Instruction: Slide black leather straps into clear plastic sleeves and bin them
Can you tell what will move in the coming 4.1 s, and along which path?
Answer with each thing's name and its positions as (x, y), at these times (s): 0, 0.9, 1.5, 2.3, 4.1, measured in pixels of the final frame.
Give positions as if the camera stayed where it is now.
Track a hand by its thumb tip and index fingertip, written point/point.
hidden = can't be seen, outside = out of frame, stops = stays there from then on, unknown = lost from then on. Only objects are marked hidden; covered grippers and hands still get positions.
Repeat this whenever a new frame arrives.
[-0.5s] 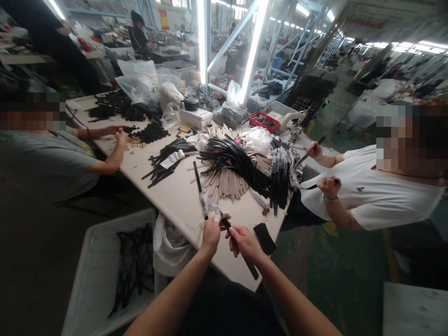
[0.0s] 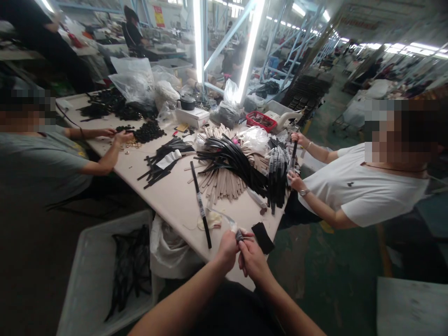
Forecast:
black leather strap with label: (239, 236) (240, 234) (242, 245) (227, 223) (213, 218)
small white wiping cloth: (234, 230) (232, 222) (238, 240) hidden (216, 214)
left hand: (238, 226)/(246, 233) (235, 218)/(240, 221) (242, 236)/(245, 241) (204, 196)/(215, 197) (220, 212)/(222, 211)
right hand: (239, 241)/(238, 254) (248, 253)/(243, 261) (244, 254)/(244, 268) (227, 231)/(224, 236) (212, 201)/(211, 205)

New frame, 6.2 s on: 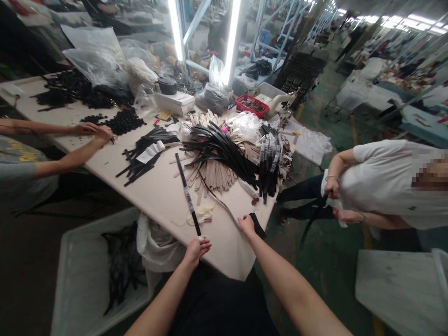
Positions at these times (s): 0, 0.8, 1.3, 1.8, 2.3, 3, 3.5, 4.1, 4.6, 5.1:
black leather strap with label: (227, 209) (222, 221) (217, 228) (211, 227) (208, 216) (212, 222) (207, 209) (183, 200) (104, 234) hidden
black leather strap with label: (188, 196) (188, 196) (188, 196) (188, 196) (188, 196) (188, 196) (188, 196) (180, 191) (102, 238) hidden
small white wiping cloth: (201, 239) (230, 246) (220, 236) (212, 231) (212, 222) (217, 227) (208, 210) (165, 227) (120, 244) (119, 248)
left hand: (205, 239)/(205, 238) (234, 246)/(232, 246) (225, 234)/(227, 237) (213, 228)/(218, 228) (219, 221)/(222, 223) (222, 225)/(225, 227) (215, 207)/(214, 208) (191, 196)/(185, 194) (119, 243)/(109, 240) (118, 247)/(115, 244)
right hand: (237, 218)/(239, 217) (230, 234)/(231, 234) (224, 235)/(226, 243) (217, 244)/(219, 249) (217, 223)/(218, 232) (222, 232)/(223, 242) (225, 251)/(226, 262) (224, 267)/(223, 271) (225, 268)/(226, 273) (226, 205)/(226, 204)

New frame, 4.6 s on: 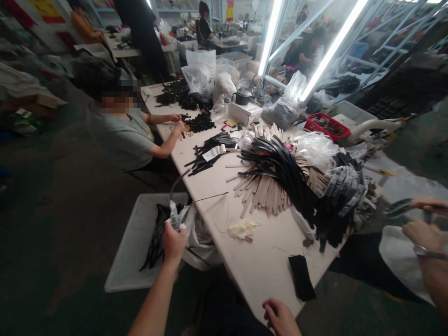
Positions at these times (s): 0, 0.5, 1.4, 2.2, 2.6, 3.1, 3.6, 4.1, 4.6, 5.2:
black leather strap with label: hidden hidden (283, 133) (256, 236) (306, 237) (315, 192) (322, 233) (289, 261) (286, 262) (284, 263)
small white wiping cloth: (182, 227) (176, 227) (201, 227) (232, 252) (236, 266) (220, 286) (249, 244) (268, 228) (269, 222) (272, 226)
clear plastic film strip: hidden hidden hidden (260, 253) (299, 294) (307, 281) (355, 293) stops
left hand: (182, 226)/(176, 219) (176, 226)/(174, 222) (201, 227)/(198, 224) (238, 249)/(237, 250) (245, 271)/(238, 270) (230, 288)/(225, 293) (256, 242)/(255, 243) (277, 226)/(274, 225) (273, 219)/(274, 220) (276, 224)/(276, 223)
right hand: (264, 306)/(263, 311) (279, 231)/(277, 228) (292, 142)/(288, 142) (243, 244)/(242, 244) (290, 231)/(283, 232) (307, 179)/(304, 186) (324, 233)/(308, 227) (296, 266)/(284, 270) (289, 267)/(279, 271) (287, 268)/(277, 271)

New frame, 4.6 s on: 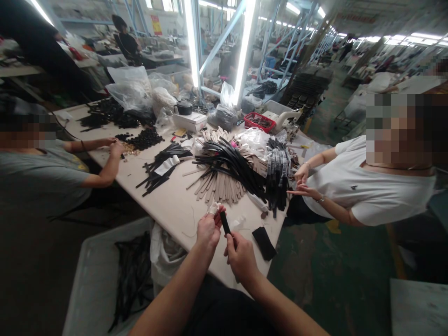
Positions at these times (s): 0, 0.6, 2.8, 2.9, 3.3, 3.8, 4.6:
black leather strap with label: (229, 234) (227, 235) hidden (204, 237) (216, 239) (217, 246) (208, 237)
small white wiping cloth: (214, 210) (215, 212) hidden (201, 231) (207, 237) (206, 231) (186, 214)

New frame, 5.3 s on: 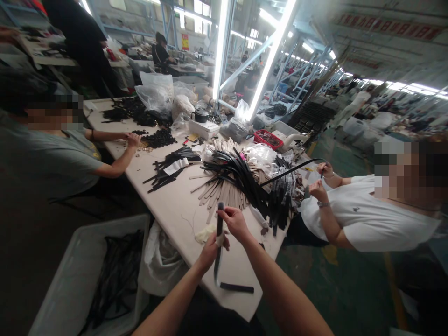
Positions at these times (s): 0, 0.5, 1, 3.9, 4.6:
black leather strap with label: (218, 257) (216, 253) (214, 259) (178, 219) hidden
small white wiping cloth: (220, 240) (212, 224) (216, 226) (177, 228) hidden
left hand: (223, 235)/(225, 239) (214, 221)/(218, 217) (220, 225)/(222, 224) (178, 233)/(180, 225) unknown
right hand: (219, 211)/(219, 216) (216, 229)/(216, 238) (223, 225)/(221, 225) (262, 242)/(259, 230) (232, 204)/(230, 203)

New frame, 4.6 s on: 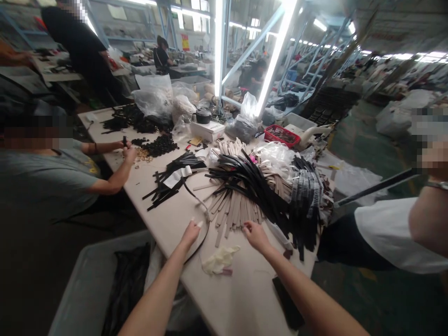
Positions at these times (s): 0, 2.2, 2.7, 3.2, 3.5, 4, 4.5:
black leather strap: hidden hidden hidden (263, 319) (275, 331) outside outside
small white wiping cloth: hidden (223, 216) (232, 274) outside outside (243, 269) (258, 268)

